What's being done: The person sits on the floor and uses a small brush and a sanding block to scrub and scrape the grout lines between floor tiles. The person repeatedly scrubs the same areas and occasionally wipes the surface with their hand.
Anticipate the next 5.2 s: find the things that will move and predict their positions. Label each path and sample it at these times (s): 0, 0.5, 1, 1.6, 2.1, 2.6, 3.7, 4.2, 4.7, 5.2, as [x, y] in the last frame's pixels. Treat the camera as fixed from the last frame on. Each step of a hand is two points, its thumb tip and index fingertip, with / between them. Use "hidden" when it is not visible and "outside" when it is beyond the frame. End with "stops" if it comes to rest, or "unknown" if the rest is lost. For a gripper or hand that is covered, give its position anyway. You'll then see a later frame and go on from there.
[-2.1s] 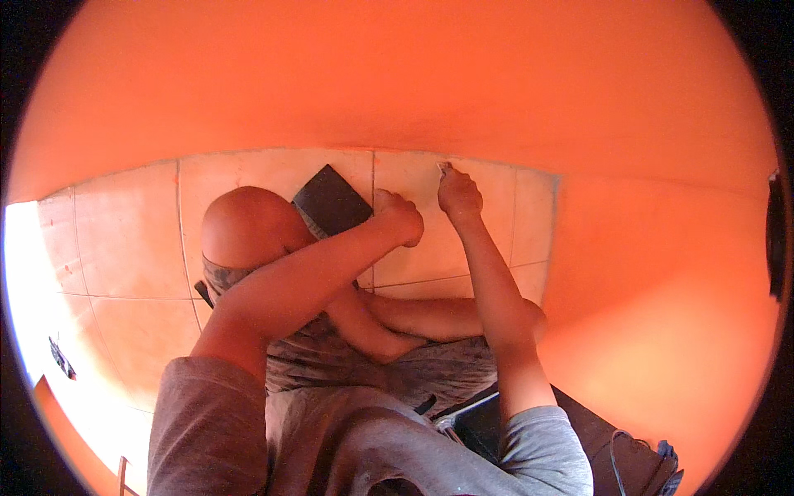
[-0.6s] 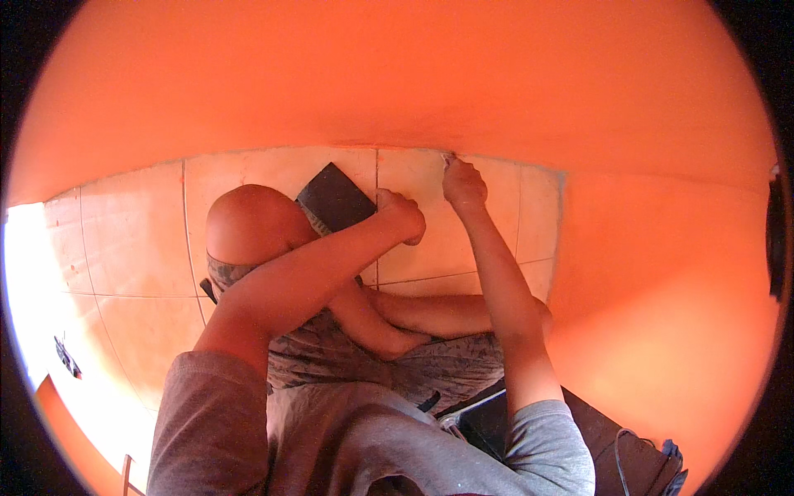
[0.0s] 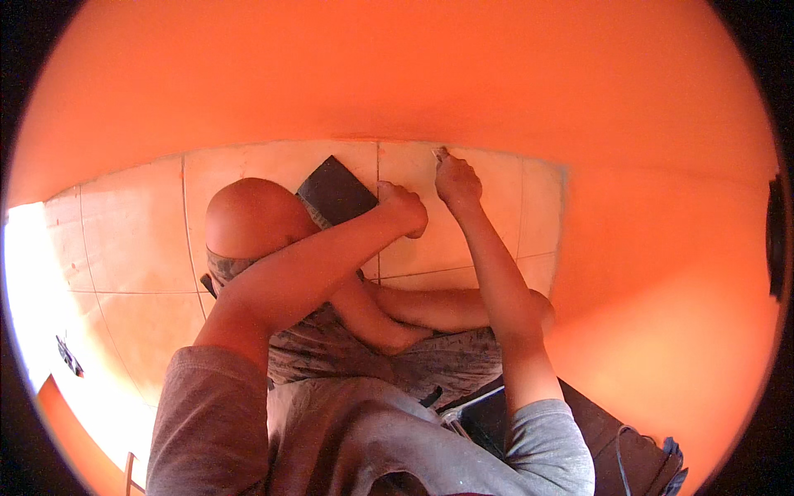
small paint brush: [440, 155] [452, 215] [454, 198] [458, 195] [459, 193] [462, 191] [463, 189] [444, 228] [442, 195] [426, 168]
left hand: [406, 233]/[407, 220] [433, 194]/[409, 181] [463, 171]/[444, 184] [457, 154]/[445, 166] [447, 162]/[439, 165] [456, 172]/[444, 175] [450, 161]/[448, 165] [434, 185]/[418, 170] [392, 209]/[396, 180] [385, 213]/[394, 180]
right hand: [444, 164]/[446, 165] [445, 227]/[465, 196] [451, 214]/[464, 195] [453, 214]/[470, 195] [455, 212]/[471, 192] [455, 211]/[472, 186] [458, 210]/[477, 183] [447, 243]/[443, 222] [446, 213]/[440, 200] [435, 179]/[430, 178]

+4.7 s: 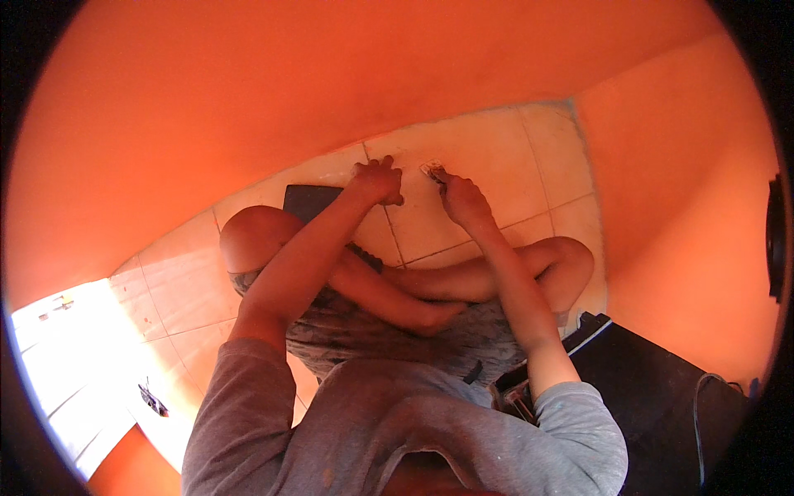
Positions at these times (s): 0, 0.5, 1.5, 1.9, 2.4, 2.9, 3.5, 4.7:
small paint brush: [438, 175] [410, 156] [414, 163] [441, 161] [445, 146] [449, 152] [495, 169] [538, 182]
black sandpaper sheet: [310, 202] [310, 202] [310, 202] [310, 202] [310, 202] [310, 202] [315, 213] [385, 174]
left hand: [395, 203]/[394, 177] [390, 209]/[393, 176] [401, 210]/[392, 175] [405, 210]/[398, 184] [406, 212]/[398, 194] [402, 207]/[394, 188] [326, 208]/[328, 182] [362, 170]/[351, 165]
right hand: [446, 190]/[439, 180] [419, 163]/[419, 163] [420, 167]/[415, 166] [443, 167]/[436, 159] [455, 156]/[448, 148] [452, 160]/[447, 153] [488, 182]/[504, 153] [531, 194]/[542, 171]

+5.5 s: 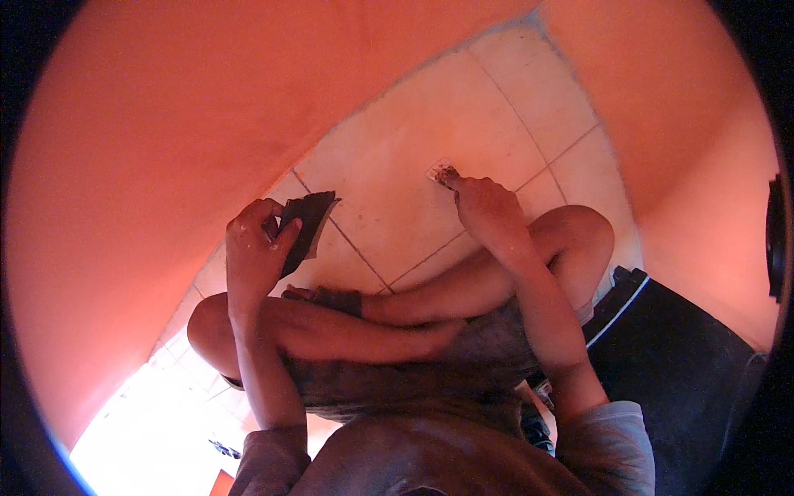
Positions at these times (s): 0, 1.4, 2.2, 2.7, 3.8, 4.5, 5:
small paint brush: [447, 176] [433, 152] [319, 187] [346, 202] [327, 197] [327, 263] [361, 256]
black sandpaper sheet: [306, 228] [357, 284] stops
left hand: [293, 223]/[281, 219] [246, 263]/[243, 267] [288, 361]/[265, 364] unknown
right hand: [466, 199]/[455, 186] [440, 162]/[421, 142] [337, 193]/[314, 184] [350, 214]/[332, 202] [358, 199]/[331, 192] [355, 281]/[337, 253] [385, 274]/[369, 250]

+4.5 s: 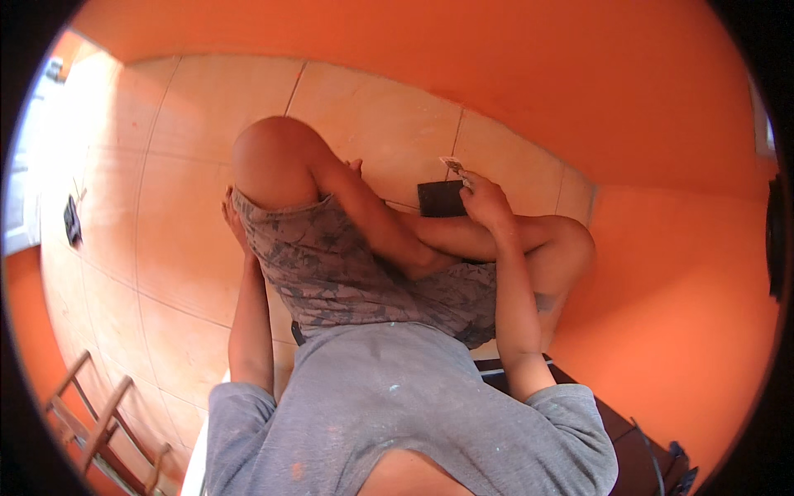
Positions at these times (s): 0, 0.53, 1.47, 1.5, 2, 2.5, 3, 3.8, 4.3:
small paint brush: [457, 169] [465, 186] [440, 230] [437, 232] [436, 213] [440, 214] [450, 203] [454, 166] [455, 181]
black sandpaper sheet: [442, 200] [442, 200] [439, 114] [443, 113] [418, 119] [360, 158] stops
left hand: [253, 202]/[243, 187] [390, 154]/[390, 129] [413, 121]/[429, 102] [421, 119]/[438, 100] [426, 126]/[438, 110] [412, 186]/[401, 162] [421, 159]/[421, 151] [421, 152]/[420, 148] [421, 162]/[421, 155]
right hand: [464, 191]/[463, 171] [469, 206]/[467, 189] [448, 245]/[447, 234] [448, 245]/[448, 231] [439, 231]/[440, 205] [448, 229]/[446, 212] [455, 222]/[451, 205] [461, 182]/[456, 164] [460, 185]/[455, 173]

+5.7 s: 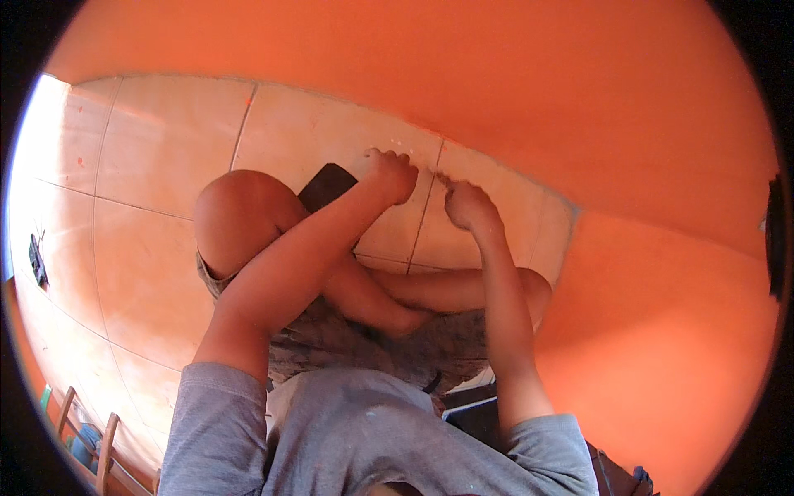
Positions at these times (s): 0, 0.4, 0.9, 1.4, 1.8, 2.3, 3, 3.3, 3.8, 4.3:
small paint brush: [444, 180] [455, 156] [451, 157] [449, 166] [454, 152] [457, 156] [477, 162] [482, 165] [483, 168] [476, 160]
right hand: [454, 186]/[445, 170] [459, 180]/[454, 160] [458, 179]/[452, 164] [455, 181]/[449, 165] [459, 173]/[456, 166] [467, 177]/[457, 160] [485, 166]/[501, 183] [489, 165]/[507, 180] [486, 166]/[504, 176] [484, 164]/[502, 173]

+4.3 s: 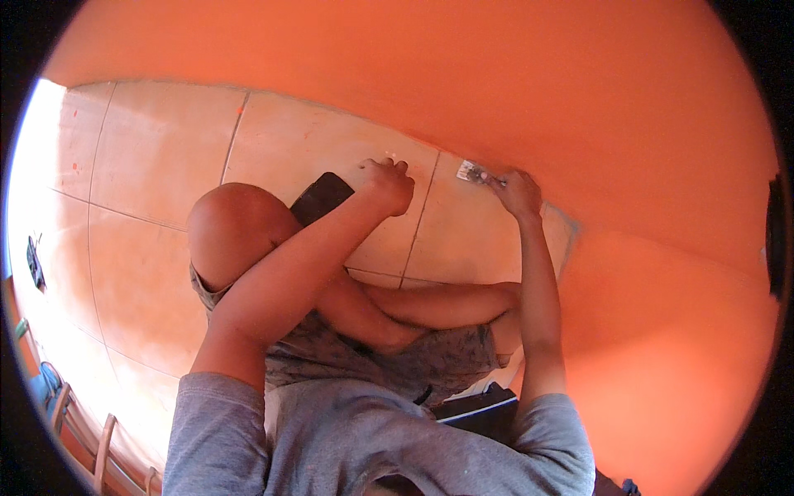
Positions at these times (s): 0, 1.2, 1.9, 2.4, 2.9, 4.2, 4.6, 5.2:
small paint brush: [476, 175] [473, 177] [468, 173] [445, 164] [450, 198] hidden hidden hidden
left hand: [395, 199]/[398, 188] [398, 204]/[400, 192] [402, 200]/[402, 191] [397, 201]/[397, 191] [397, 204]/[397, 191] [401, 220]/[404, 194] [405, 222]/[404, 194] [392, 214]/[387, 189]
right hand: [484, 179]/[502, 188] [477, 177]/[491, 186] [472, 173]/[488, 186] [449, 164]/[467, 177] [460, 213]/[462, 205] [408, 201]/[413, 182] [414, 194]/[416, 196] [391, 186]/[392, 181]

